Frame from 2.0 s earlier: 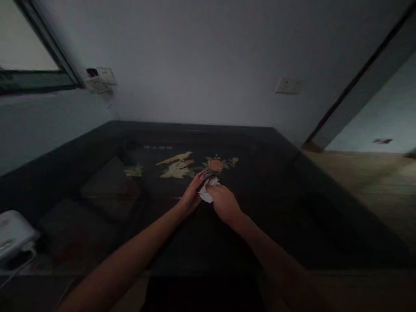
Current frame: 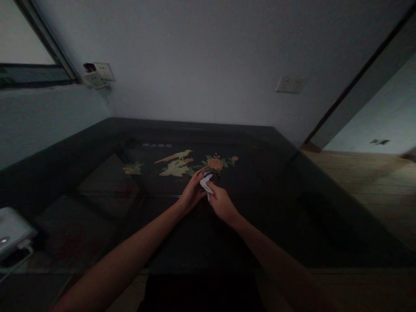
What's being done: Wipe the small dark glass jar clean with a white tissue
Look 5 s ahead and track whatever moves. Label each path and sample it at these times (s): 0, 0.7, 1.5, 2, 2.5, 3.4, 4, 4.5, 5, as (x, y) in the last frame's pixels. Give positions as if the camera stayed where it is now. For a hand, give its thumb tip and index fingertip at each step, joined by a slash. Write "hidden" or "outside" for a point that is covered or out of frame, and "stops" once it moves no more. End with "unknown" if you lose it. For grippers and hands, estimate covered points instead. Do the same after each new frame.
white tissue: (206, 185) (207, 186) (207, 190) (210, 188) (206, 183) (215, 186) (206, 190) (207, 185) (206, 184)
right hand: (210, 194)/(198, 185) (210, 194)/(200, 189) (211, 192)/(205, 191) (207, 189)/(200, 184) (208, 193)/(197, 187) (210, 185)/(209, 176) (211, 192)/(205, 190) (207, 194)/(198, 188) (209, 193)/(199, 187)

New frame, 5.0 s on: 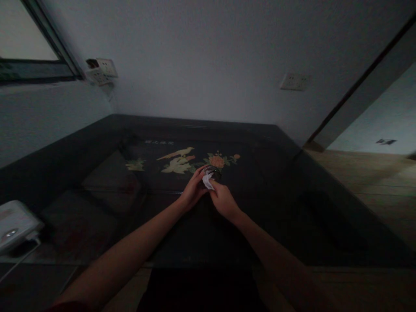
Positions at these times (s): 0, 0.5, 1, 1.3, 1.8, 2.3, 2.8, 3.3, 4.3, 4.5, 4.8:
white tissue: (208, 181) (208, 185) (213, 179) (220, 177) (214, 183) (209, 181) (208, 184) (211, 180) (207, 181) (208, 182) (215, 180)
left hand: (206, 172)/(208, 166) (208, 173)/(208, 167) (209, 176)/(210, 168) (213, 180)/(214, 171) (204, 170)/(211, 173) (206, 171)/(211, 171) (201, 167)/(212, 170) (197, 165)/(208, 171) (206, 171)/(210, 170) stops
right hand: (210, 191)/(201, 184) (209, 191)/(204, 190) (206, 189)/(206, 182) (212, 183)/(211, 176) (208, 184)/(205, 186) (214, 188)/(205, 181) (213, 187)/(203, 180) (219, 186)/(206, 171) (213, 188)/(204, 177) (214, 189)/(206, 178) (211, 178)/(204, 181)

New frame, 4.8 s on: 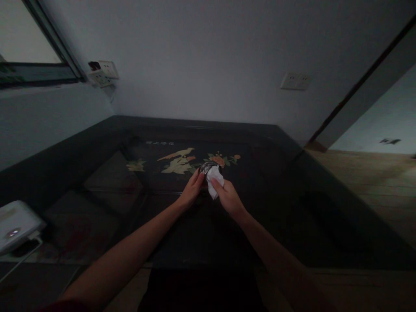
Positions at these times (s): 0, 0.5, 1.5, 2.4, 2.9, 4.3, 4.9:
white tissue: (214, 180) (209, 184) (218, 185) (215, 185) (205, 190) (203, 182) (205, 181)
right hand: (211, 178)/(203, 182) (214, 188)/(204, 182) (213, 183)/(213, 179) (213, 181)/(205, 177) (209, 191)/(203, 188) (211, 187)/(201, 185) (209, 187)/(200, 181)

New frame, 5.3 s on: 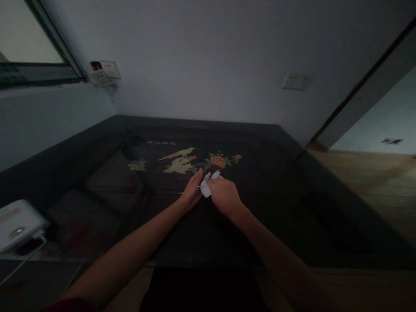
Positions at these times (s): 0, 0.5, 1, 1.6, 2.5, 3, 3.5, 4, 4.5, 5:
right hand: (212, 186)/(208, 188) (211, 179)/(206, 172) (214, 188)/(205, 185) (211, 187)/(200, 177) (212, 187)/(209, 187) (210, 189)/(198, 180) (212, 189)/(200, 183) (215, 189)/(204, 185) (212, 182)/(207, 173) (213, 188)/(206, 187)

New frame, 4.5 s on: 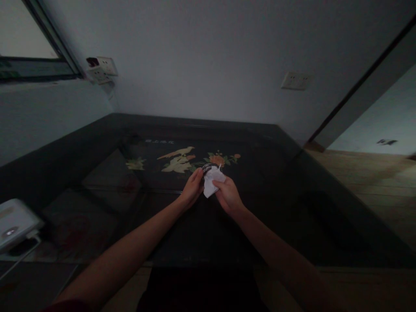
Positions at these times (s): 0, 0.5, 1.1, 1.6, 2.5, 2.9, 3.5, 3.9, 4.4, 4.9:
white tissue: (212, 181) (208, 185) (213, 181) (208, 185) (212, 183) (209, 185) (212, 184) (207, 182) (208, 183) (218, 172)
left hand: (203, 169)/(208, 171) (205, 169)/(209, 171) (205, 170)/(208, 173) (204, 168)/(209, 171) (205, 170)/(208, 173) (205, 168)/(210, 171) (206, 170)/(209, 172) (205, 170)/(209, 172) (203, 167)/(210, 170) (213, 178)/(215, 170)
right hand: (211, 181)/(206, 173) (212, 187)/(205, 186) (212, 180)/(205, 172) (213, 188)/(202, 186) (210, 182)/(204, 176) (213, 187)/(206, 187) (211, 185)/(203, 179) (212, 189)/(201, 183) (215, 187)/(202, 183) (223, 180)/(212, 168)

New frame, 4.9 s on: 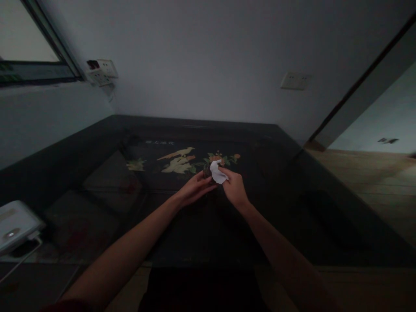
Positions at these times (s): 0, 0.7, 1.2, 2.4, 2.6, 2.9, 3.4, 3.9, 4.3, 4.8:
white tissue: (218, 172) (223, 167) (208, 184) (205, 185) (208, 186) (208, 186) (209, 183) stops
left hand: (212, 178)/(214, 171) (200, 165)/(210, 168) (200, 164)/(209, 168) (202, 168)/(209, 171) (203, 167)/(210, 172) (205, 168)/(210, 172) (200, 166)/(211, 173) (200, 167)/(210, 172) (208, 173)/(211, 172) (206, 171)/(210, 170)
right hand: (223, 180)/(212, 168) (224, 173)/(218, 166) (213, 187)/(204, 184) (211, 189)/(201, 182) (211, 189)/(204, 184) (212, 188)/(206, 186) (212, 189)/(204, 186) (213, 188)/(204, 187) (217, 185)/(208, 182) (214, 185)/(204, 180)

